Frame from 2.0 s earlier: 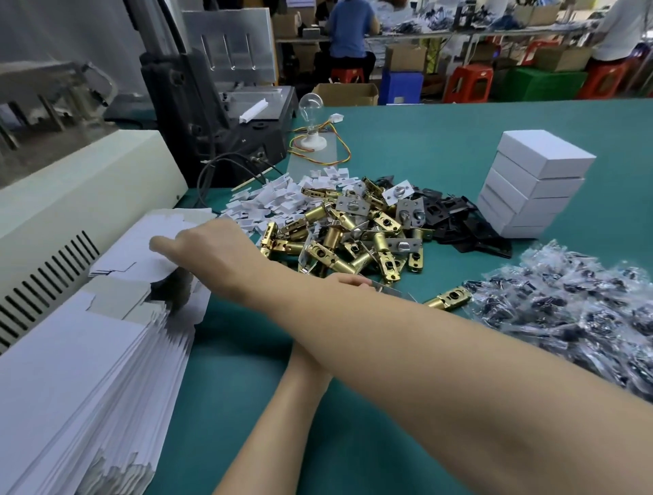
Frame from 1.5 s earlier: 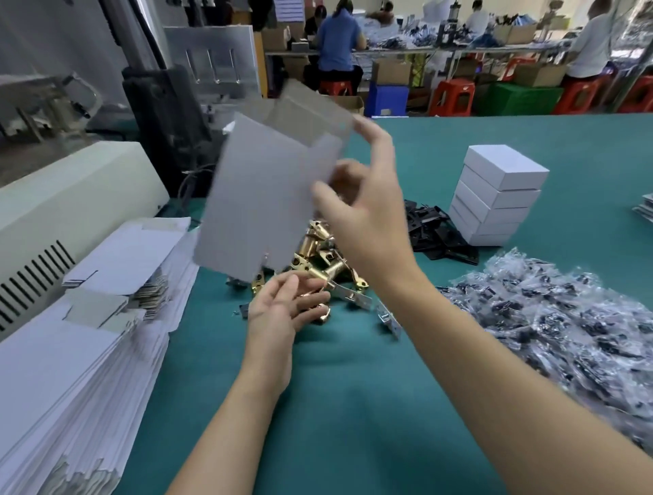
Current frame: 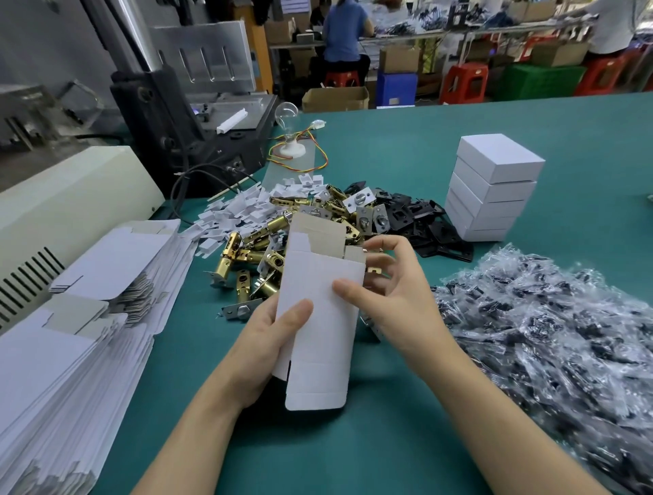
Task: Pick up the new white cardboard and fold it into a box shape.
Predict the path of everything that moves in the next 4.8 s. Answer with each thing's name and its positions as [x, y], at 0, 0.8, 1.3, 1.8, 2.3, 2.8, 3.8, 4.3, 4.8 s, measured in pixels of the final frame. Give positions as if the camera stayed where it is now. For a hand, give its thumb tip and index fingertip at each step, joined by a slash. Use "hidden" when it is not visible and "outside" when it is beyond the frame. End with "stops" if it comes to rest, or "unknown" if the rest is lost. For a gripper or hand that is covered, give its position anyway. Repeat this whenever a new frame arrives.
white cardboard box: [318, 311] [320, 303] [321, 314] [333, 338] [332, 344] [335, 355] [348, 367] [352, 374] [353, 377]
left hand: [318, 298]/[329, 288] [306, 288]/[276, 236] [293, 288]/[289, 250] [295, 287]/[306, 281] [296, 290]/[303, 296] [299, 290]/[293, 257] [305, 296]/[320, 284] [313, 299]/[322, 299] [314, 299]/[310, 318]
right hand: [333, 284]/[360, 251] [343, 274]/[349, 232] [335, 281]/[333, 247] [337, 281]/[331, 277] [335, 280]/[336, 281] [336, 282]/[341, 287] [330, 292]/[333, 282] [329, 294]/[332, 291] [326, 297]/[328, 292]

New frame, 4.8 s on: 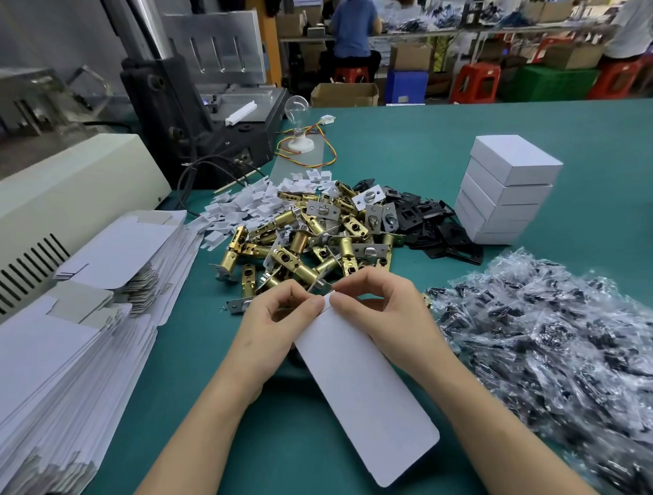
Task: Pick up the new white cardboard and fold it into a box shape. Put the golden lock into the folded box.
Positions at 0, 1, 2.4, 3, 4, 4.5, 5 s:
white cardboard box: [359, 378] [363, 359] [325, 294] [346, 314] stops
golden lock latch: hidden hidden [389, 320] [389, 320] [415, 251] [325, 265] [337, 283]
left hand: [322, 297]/[317, 316] [322, 292]/[334, 280] [327, 308]/[324, 281] [349, 335]/[345, 297] [347, 328]/[342, 292] [347, 325]/[339, 290] [348, 327]/[337, 305]
right hand: [333, 296]/[336, 290] [353, 283]/[348, 280] [359, 281]/[349, 283] [384, 259]/[373, 266] [409, 226]/[441, 218] [331, 208]/[375, 223] [320, 249]/[370, 248]

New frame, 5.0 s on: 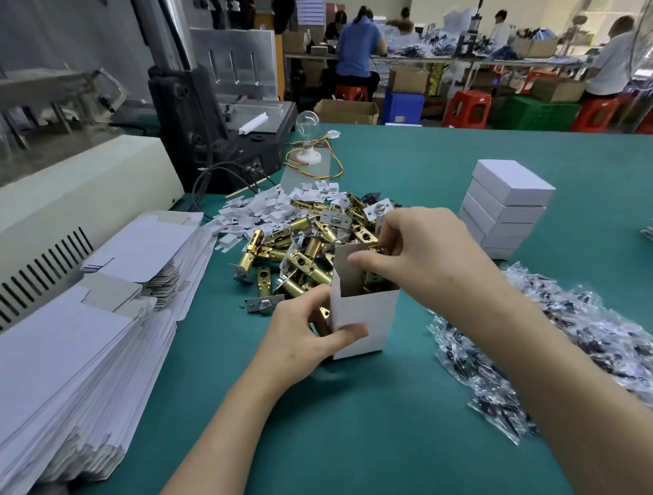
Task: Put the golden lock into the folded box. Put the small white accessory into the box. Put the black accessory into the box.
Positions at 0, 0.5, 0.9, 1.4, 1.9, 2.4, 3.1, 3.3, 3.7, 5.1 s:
white cardboard box: [363, 311] [372, 315] [379, 316] [389, 316] [378, 311] [357, 298] [359, 305] [359, 303] [361, 308] [360, 302]
small white plastic accessory: hidden hidden hidden hidden [289, 175] [365, 213] [351, 259] [347, 248] hidden hidden
left hand: [366, 325]/[356, 305] [368, 334]/[365, 305] [371, 347]/[368, 322] [371, 343]/[364, 322] [368, 340]/[368, 313] [362, 318]/[353, 288] [363, 323]/[352, 291] stops
right hand: [346, 252]/[391, 254] [339, 217]/[354, 220] [276, 204]/[279, 205] [277, 226]/[271, 214] [281, 167]/[283, 155] [358, 191]/[357, 204] [337, 243]/[339, 244] [339, 228]/[343, 232] [335, 257]/[334, 265] [407, 240]/[416, 223]

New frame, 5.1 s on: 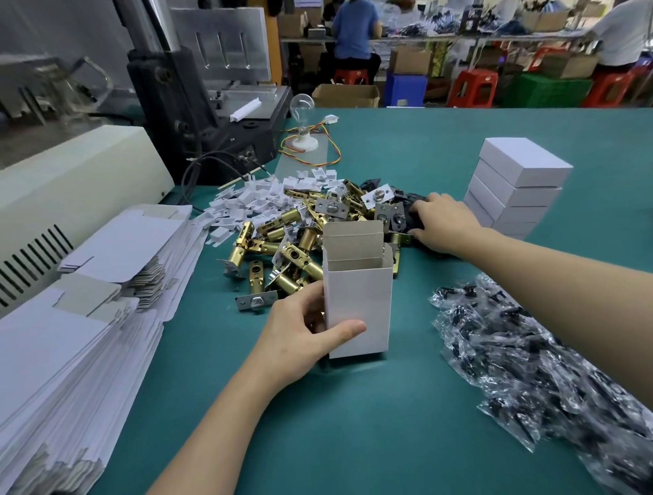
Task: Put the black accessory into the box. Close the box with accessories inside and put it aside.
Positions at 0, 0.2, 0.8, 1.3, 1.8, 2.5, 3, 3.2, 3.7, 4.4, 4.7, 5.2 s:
white cardboard box: [358, 298] [360, 298] [359, 299] [357, 300] [356, 301] [370, 309] [358, 302] [359, 303] [358, 308] stops
black plate accessory: hidden hidden [397, 174] [357, 248] hidden hidden hidden hidden hidden hidden hidden hidden
small clear bag of screws: hidden hidden hidden hidden hidden [430, 271] [349, 255] [344, 254] hidden hidden hidden hidden
left hand: [359, 324]/[350, 283] [361, 322]/[353, 282] [363, 323]/[352, 282] [357, 323]/[348, 285] [362, 325]/[351, 286] [366, 332]/[365, 298] [362, 321]/[350, 282] [360, 323]/[350, 283] [362, 321]/[351, 283] [364, 320]/[356, 286] [365, 320]/[357, 288] [361, 319]/[352, 284]
right hand: [409, 228]/[419, 210] [412, 227]/[426, 217] [406, 156]/[417, 176] [351, 224]/[371, 224] [350, 214]/[353, 227] [423, 268]/[440, 263] [348, 245]/[357, 239] [339, 238]/[351, 235] [335, 252]/[339, 260] [338, 266]/[334, 269] [338, 280]/[336, 276] [342, 258]/[330, 240]

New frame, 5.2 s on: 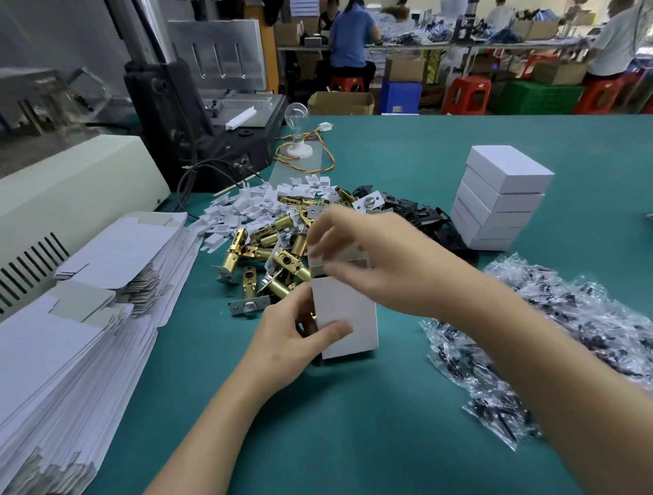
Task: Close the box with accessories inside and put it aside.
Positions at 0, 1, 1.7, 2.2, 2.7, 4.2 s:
left hand: [349, 323]/[341, 288] [313, 271]/[337, 266] [327, 267]/[333, 249] [321, 268]/[333, 258] [329, 275]/[332, 271] [329, 277]/[339, 269]
right hand: [329, 263]/[318, 246] [373, 265]/[361, 272] [375, 266]/[363, 240] [375, 268]/[357, 268] [364, 281]/[355, 269] [370, 284]/[361, 275]

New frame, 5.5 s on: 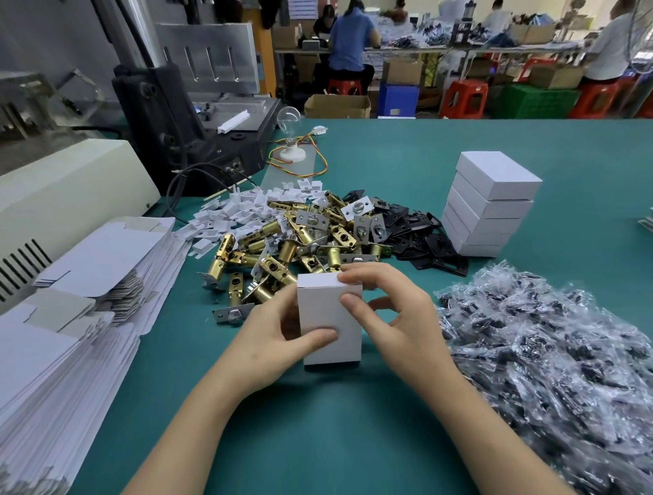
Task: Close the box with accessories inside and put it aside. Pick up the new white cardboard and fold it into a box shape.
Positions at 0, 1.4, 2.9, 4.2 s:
white cardboard box: [330, 318] [504, 148] [491, 160] [491, 160]
flat white cardboard box blank: [107, 256] [107, 256] [107, 256] [221, 205]
left hand: [334, 330]/[327, 274] [281, 270]/[317, 266] unknown
right hand: [347, 295]/[343, 274] [502, 155]/[524, 143] [159, 271]/[103, 246] [260, 192]/[285, 150]

